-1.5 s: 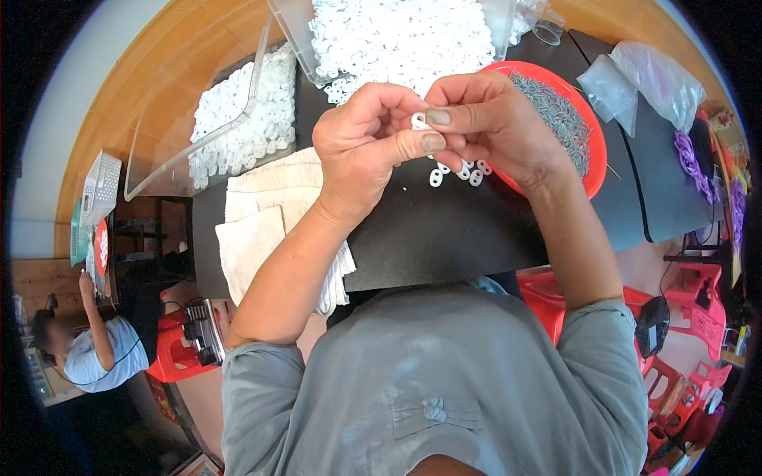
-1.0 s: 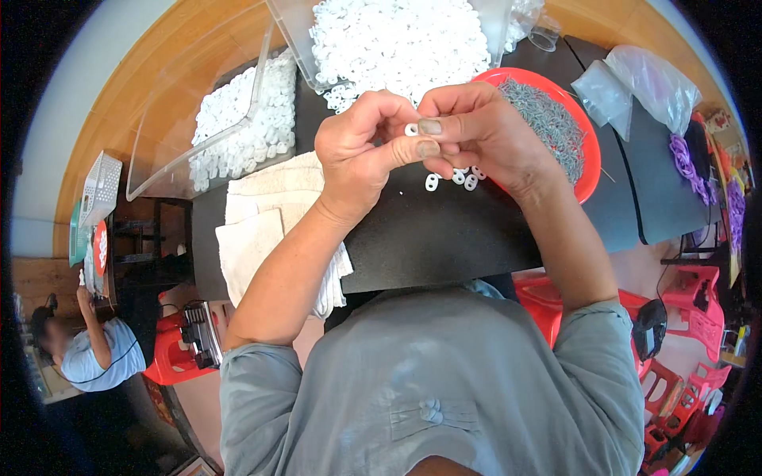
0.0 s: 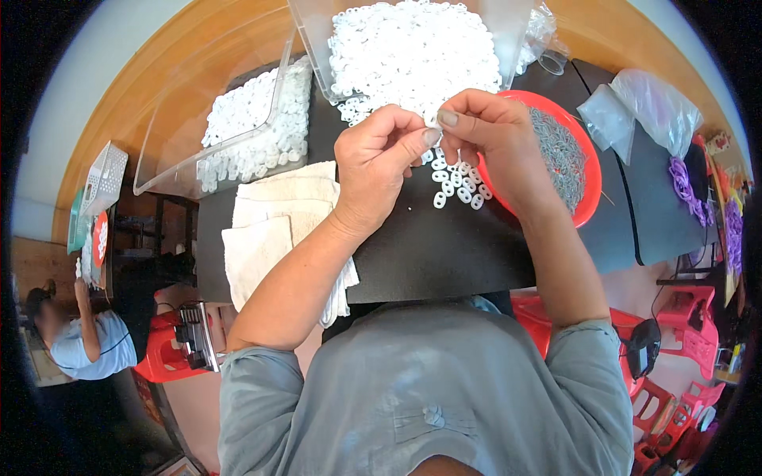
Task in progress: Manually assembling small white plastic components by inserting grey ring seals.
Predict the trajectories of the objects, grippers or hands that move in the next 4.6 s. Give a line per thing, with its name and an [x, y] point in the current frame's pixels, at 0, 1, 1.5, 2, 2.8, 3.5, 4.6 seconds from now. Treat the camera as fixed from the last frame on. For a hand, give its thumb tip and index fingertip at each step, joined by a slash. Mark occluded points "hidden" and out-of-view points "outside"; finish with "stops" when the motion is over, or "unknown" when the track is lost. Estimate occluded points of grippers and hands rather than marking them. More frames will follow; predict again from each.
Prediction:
left hand: [433, 136]/[423, 134] [435, 141]/[425, 123] [436, 137]/[428, 117] [421, 125]/[421, 130] [428, 137]/[423, 121] [426, 145]/[431, 121] [440, 150]/[430, 130]
right hand: [445, 118]/[441, 128] [439, 124]/[436, 136] [451, 112]/[443, 124] [442, 117]/[436, 126] [444, 117]/[441, 130] [447, 117]/[444, 131] [441, 123]/[440, 144]

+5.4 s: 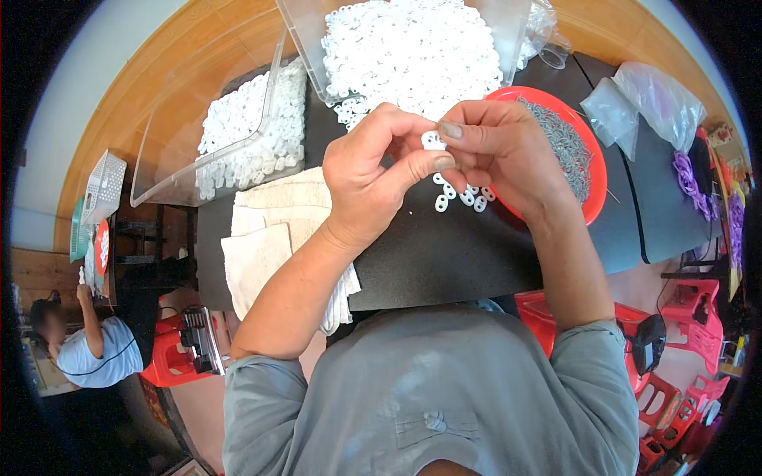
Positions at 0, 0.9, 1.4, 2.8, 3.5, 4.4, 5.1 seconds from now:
left hand: [444, 154]/[433, 137] [448, 158]/[430, 132] [444, 160]/[421, 146] [440, 153]/[427, 134] [450, 160]/[433, 141] [450, 162]/[435, 158] [447, 155]/[429, 146]
right hand: [445, 123]/[446, 143] [446, 125]/[444, 140] [440, 136]/[438, 150] [451, 124]/[448, 139] [451, 128]/[450, 145] [421, 126]/[411, 146] [455, 105]/[443, 123]

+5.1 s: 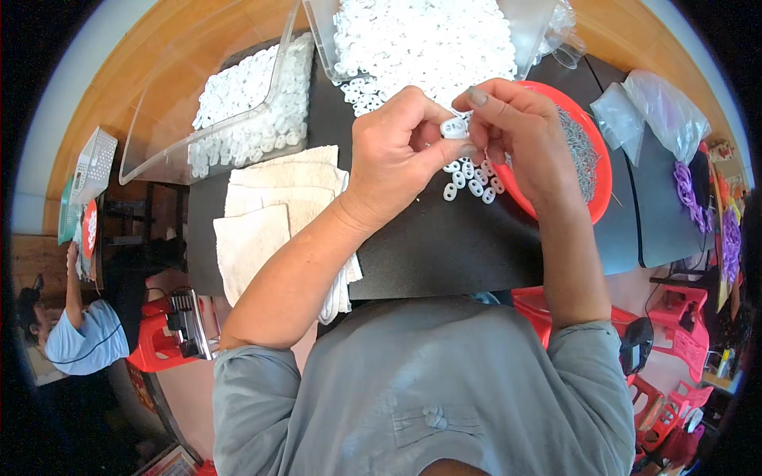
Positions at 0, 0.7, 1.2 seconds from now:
small white oval plastic component: [455, 127] [455, 111] [440, 111]
left hand: [461, 143]/[444, 131] [453, 125]/[443, 123] [428, 113]/[430, 121]

